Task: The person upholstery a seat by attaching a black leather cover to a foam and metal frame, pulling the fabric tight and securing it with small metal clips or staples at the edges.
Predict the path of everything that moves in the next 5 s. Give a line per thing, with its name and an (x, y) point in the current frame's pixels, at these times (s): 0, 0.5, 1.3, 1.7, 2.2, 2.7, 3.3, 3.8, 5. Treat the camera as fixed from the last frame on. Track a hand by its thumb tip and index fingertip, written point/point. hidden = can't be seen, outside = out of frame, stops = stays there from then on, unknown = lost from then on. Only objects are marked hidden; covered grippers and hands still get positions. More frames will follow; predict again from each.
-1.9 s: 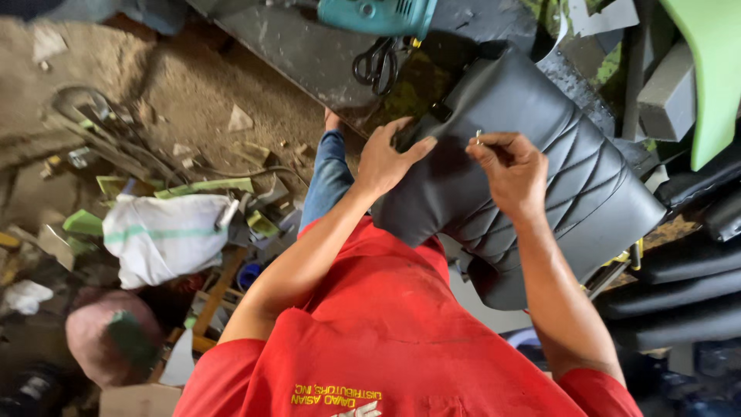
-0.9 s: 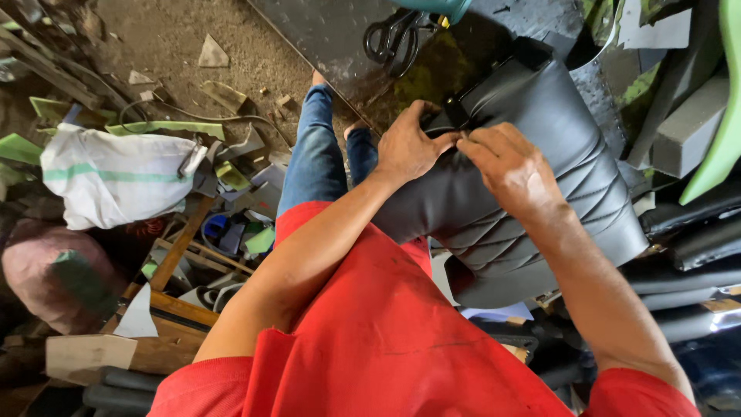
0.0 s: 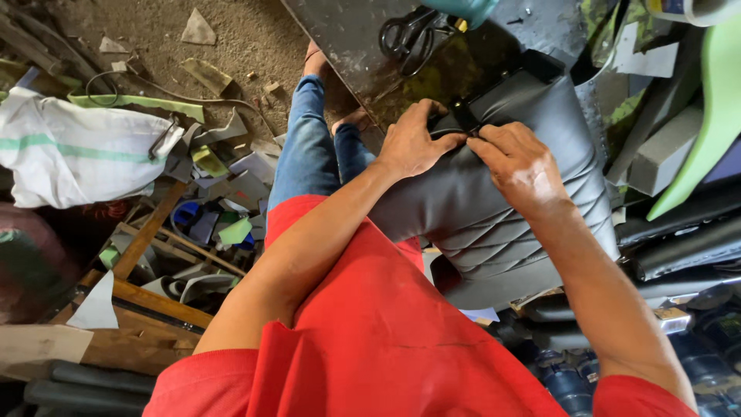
black quilted leather seat: (504, 191) (504, 191) (504, 188) (515, 182) (524, 183) (510, 177) (522, 176) (529, 194) (500, 206)
small silver bolt: (472, 134) (473, 133) (475, 131) (478, 132) (482, 129) (480, 128) (482, 134) (476, 132) (498, 134)
left hand: (465, 138)/(445, 113) (466, 137)/(445, 114) (466, 135)/(445, 112) (463, 135)/(442, 113) (457, 134)/(441, 111) (465, 133)/(446, 110) (469, 138)/(448, 112) (449, 136)/(436, 112) (489, 106)/(487, 74)
right hand: (486, 144)/(471, 144) (489, 146)/(472, 144) (490, 143)/(470, 141) (494, 146)/(475, 142) (493, 155)/(475, 142) (484, 133)/(484, 128) (480, 140)/(487, 143) (475, 140)/(484, 143) (498, 140)/(494, 145)

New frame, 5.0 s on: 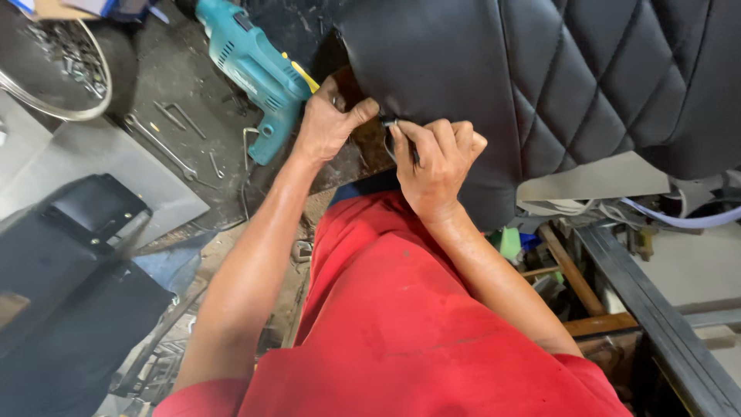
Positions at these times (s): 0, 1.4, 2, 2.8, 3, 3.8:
black quilted leather seat: (538, 81) (523, 71) (529, 69) (522, 49) (531, 53) (521, 40)
left hand: (376, 102)/(364, 71) (391, 104)/(382, 87) (400, 102)/(366, 87) (414, 101)/(381, 70) (415, 102)/(382, 77) (430, 94)/(394, 56)
right hand: (395, 124)/(401, 128) (397, 117)/(398, 121) (392, 128)/(396, 124) (395, 126)/(411, 115) (388, 127)/(406, 125) (402, 119)/(407, 123)

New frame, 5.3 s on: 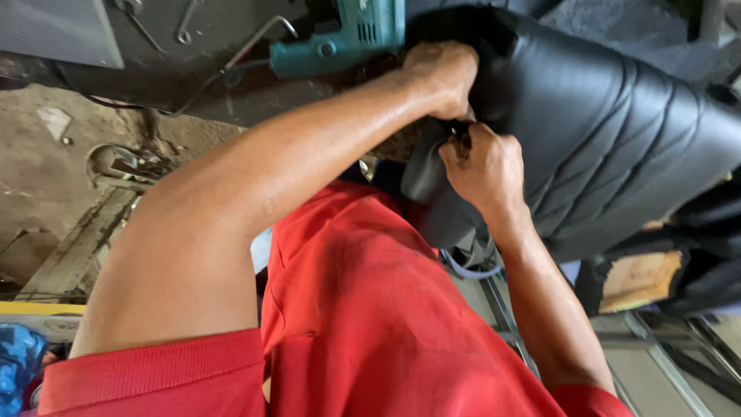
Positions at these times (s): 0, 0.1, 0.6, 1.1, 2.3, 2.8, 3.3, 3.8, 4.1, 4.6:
black quilted leather seat: (573, 139) (575, 143) (579, 148) (609, 164) (608, 152) (592, 148) (585, 136) stops
left hand: (472, 127)/(457, 82) (466, 116)/(455, 91) (478, 107)/(451, 70) (483, 121)/(489, 71) (502, 60)/(491, 16) (510, 62)/(496, 16) (519, 58)/(500, 14) (518, 60)/(500, 15) (517, 57)/(501, 13) (514, 57)/(495, 18)
right hand: (454, 144)/(469, 148) (450, 138)/(465, 145) (476, 154)/(480, 168) (468, 141)/(481, 124) (538, 52)/(541, 43) (536, 46)/(530, 49) (534, 41)/(529, 58) (533, 40)/(532, 55) (506, 48)/(530, 74) (512, 51)/(530, 69)

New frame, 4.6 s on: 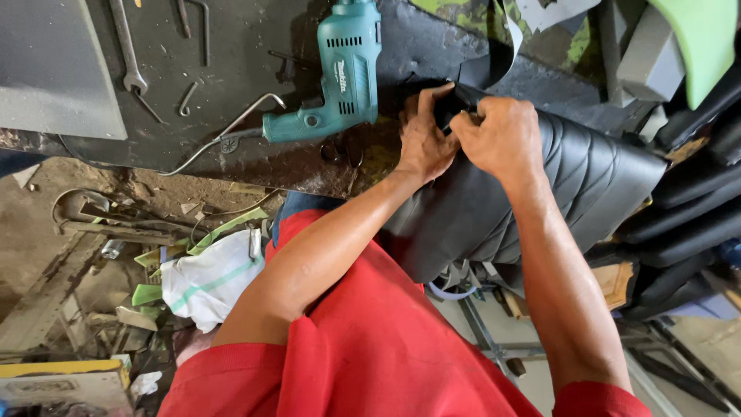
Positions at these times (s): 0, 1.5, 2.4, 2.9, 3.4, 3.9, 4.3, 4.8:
black quilted leather seat: (527, 185) (542, 179) (529, 183) (531, 193) (525, 189) (530, 191) (525, 186) (527, 184)
left hand: (466, 120)/(448, 89) (451, 123)/(447, 85) (455, 124)/(450, 85) (453, 127)/(451, 88) (457, 123)/(450, 86) (452, 128)/(447, 90) (459, 124)/(450, 86) (459, 124)/(451, 84)
right hand: (463, 118)/(479, 131) (474, 116)/(488, 130) (461, 119)/(485, 135) (459, 121)/(483, 137) (476, 120)/(475, 134) (474, 121)/(474, 137) (473, 118)/(481, 114) (473, 114)/(478, 106)

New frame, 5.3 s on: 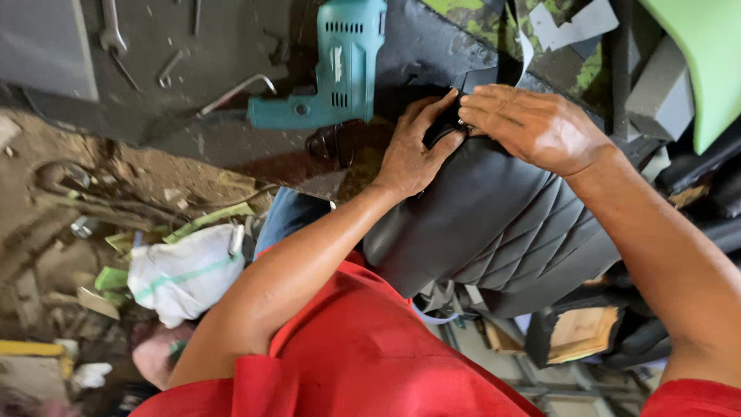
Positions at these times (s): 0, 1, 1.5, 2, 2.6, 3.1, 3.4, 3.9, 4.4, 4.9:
black quilted leather seat: (498, 208) (488, 212) (484, 210) (496, 229) (506, 237) (503, 232) (511, 239) (533, 246) (530, 224) (527, 222)
dark L-shaped hex key: (197, 17) (197, 17) (197, 17) (197, 17) (197, 17) (197, 17) outside (492, 201) (508, 147) (514, 143)
left hand: (458, 133)/(453, 93) (466, 127)/(458, 88) (466, 130)/(459, 91) (469, 131)/(455, 103) (482, 118)/(457, 118) (224, 16)/(204, 5) (208, 14)/(199, 23) (473, 201)/(471, 163) (477, 140)/(465, 106) (480, 141)/(463, 113)
right hand: (485, 133)/(463, 113) (478, 127)/(463, 111) (471, 136)/(462, 112) (516, 157)/(527, 127) (513, 147)/(523, 120) (527, 151)/(533, 134) (546, 150)/(563, 137) (509, 186)/(499, 179) (495, 123)/(508, 134) (492, 130)/(494, 131)

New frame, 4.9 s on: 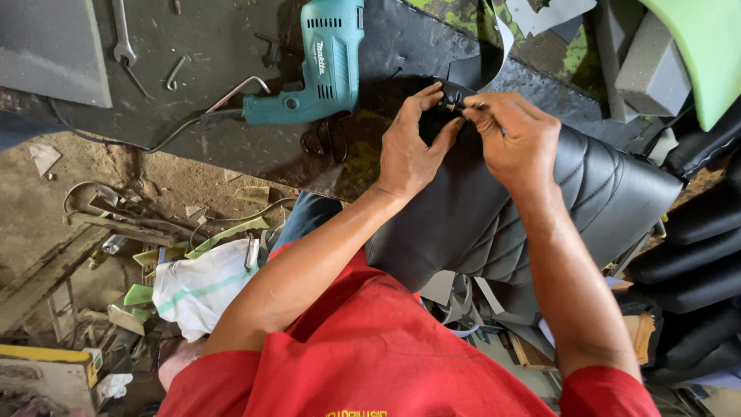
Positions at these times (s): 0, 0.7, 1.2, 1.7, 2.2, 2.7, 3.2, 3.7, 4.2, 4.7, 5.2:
dark L-shaped hex key: (483, 110) (479, 84) (489, 101) (461, 114) (463, 78) (473, 108) (460, 107) (459, 109) (504, 113) (489, 117) (492, 121)
left hand: (461, 121)/(441, 95) (454, 123)/(439, 98) (459, 118)/(441, 95) (459, 115)/(441, 95) (452, 119)/(438, 99) (442, 96)/(438, 96) (459, 123)/(435, 85) (463, 123)/(440, 86) (461, 110)/(443, 87) (453, 131)/(439, 103) (443, 120)/(434, 100)
right hand: (466, 104)/(468, 105) (473, 73)/(472, 74) (480, 101)/(489, 98) (458, 129)/(453, 135) (456, 69)/(461, 61) (455, 116)/(458, 95) (455, 103)/(450, 90) (454, 102)/(453, 91) (510, 113)/(501, 96) (495, 126)/(497, 107) (503, 127)/(505, 115)

